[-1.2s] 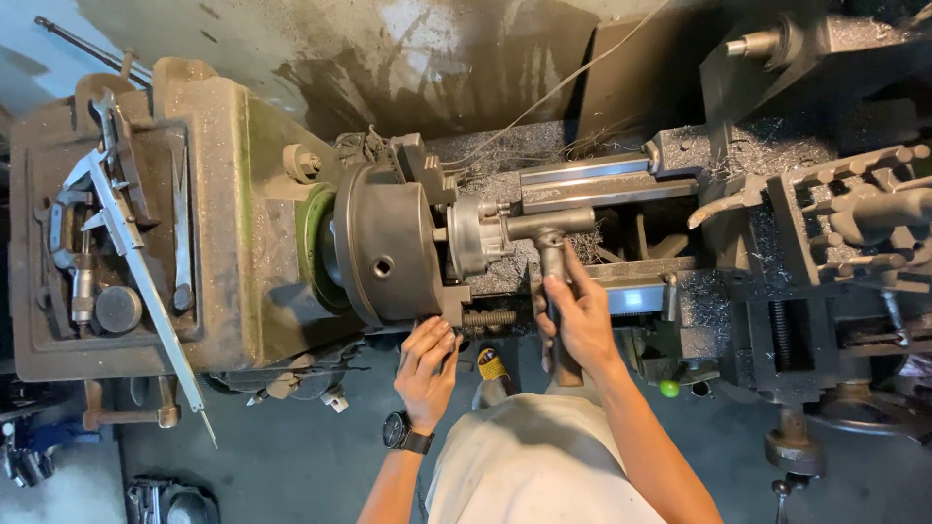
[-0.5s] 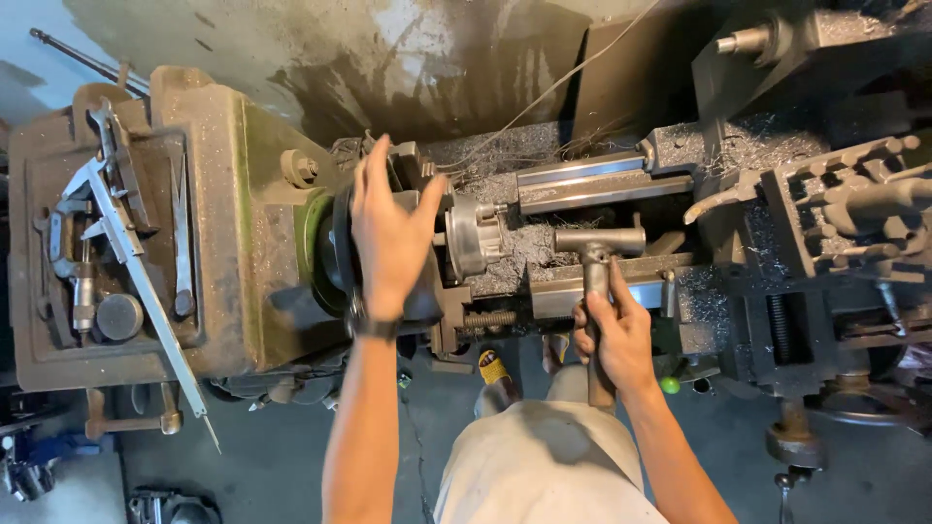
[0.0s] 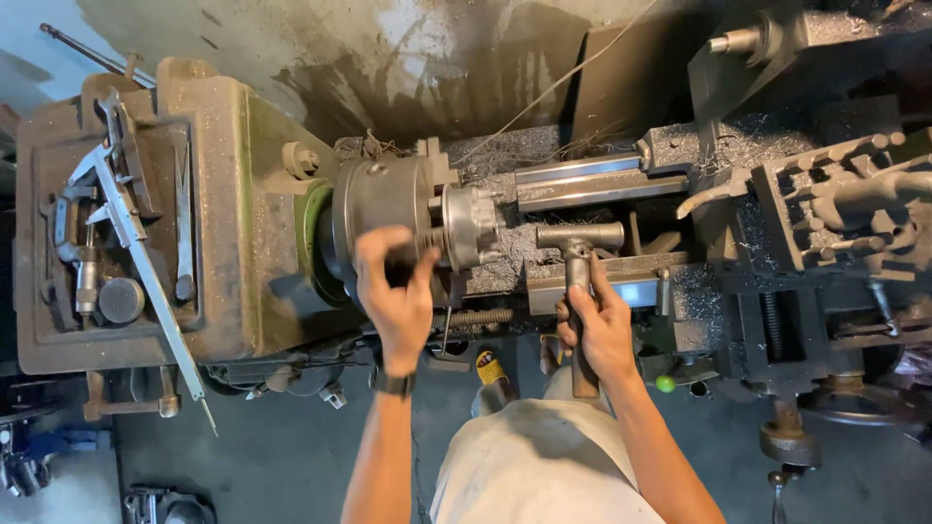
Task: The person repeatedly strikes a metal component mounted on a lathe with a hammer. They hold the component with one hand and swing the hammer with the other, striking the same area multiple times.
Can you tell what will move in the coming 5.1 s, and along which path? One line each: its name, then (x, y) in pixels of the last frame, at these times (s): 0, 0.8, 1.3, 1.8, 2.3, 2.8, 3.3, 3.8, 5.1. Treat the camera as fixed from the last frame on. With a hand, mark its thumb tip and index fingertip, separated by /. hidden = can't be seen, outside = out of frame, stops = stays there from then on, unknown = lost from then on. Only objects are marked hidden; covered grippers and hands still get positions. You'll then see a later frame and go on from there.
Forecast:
metal hammer with cylindrical head: (580, 281) (553, 264) (578, 297) (569, 270) (614, 260) (592, 280) (559, 269) (543, 269) (545, 267)
left hand: (435, 247)/(403, 237) (457, 315)/(428, 309) (431, 121)/(413, 114) (431, 216)/(412, 211) (436, 262)/(424, 256) (439, 302)/(427, 293) (431, 221)/(375, 182) (421, 176)/(404, 171) (429, 146)/(392, 116)
right hand: (573, 290)/(590, 249) (547, 279)/(564, 237) (572, 308)/(588, 265) (563, 283)/(581, 240) (596, 264)/(607, 242) (586, 290)/(605, 250) (553, 281)/(572, 239) (552, 275)/(561, 244) (556, 274)/(575, 233)

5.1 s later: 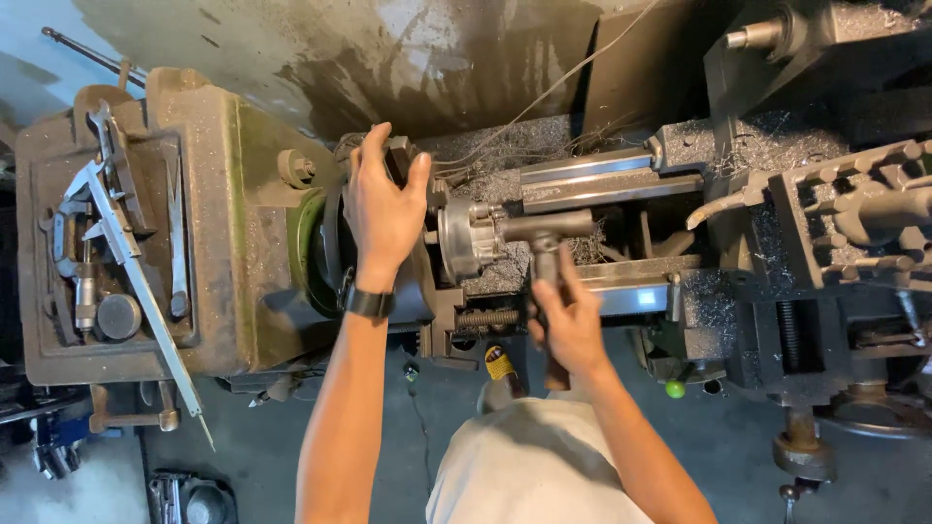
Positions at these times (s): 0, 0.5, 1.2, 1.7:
metal hammer with cylindrical head: (548, 271) (580, 294) (551, 272) (576, 283)
round steel lathe chuck: (384, 247) (385, 245) (377, 249) (371, 232)
round silver metal component: (469, 239) (466, 234) (464, 234) (457, 221)
left hand: (423, 150)/(384, 120) (414, 193)/(398, 186) (419, 134)/(360, 105) (418, 142)/(390, 114)
right hand: (558, 278)/(578, 235) (575, 306)/(593, 262) (547, 285)/(564, 237) (571, 298)/(588, 253)

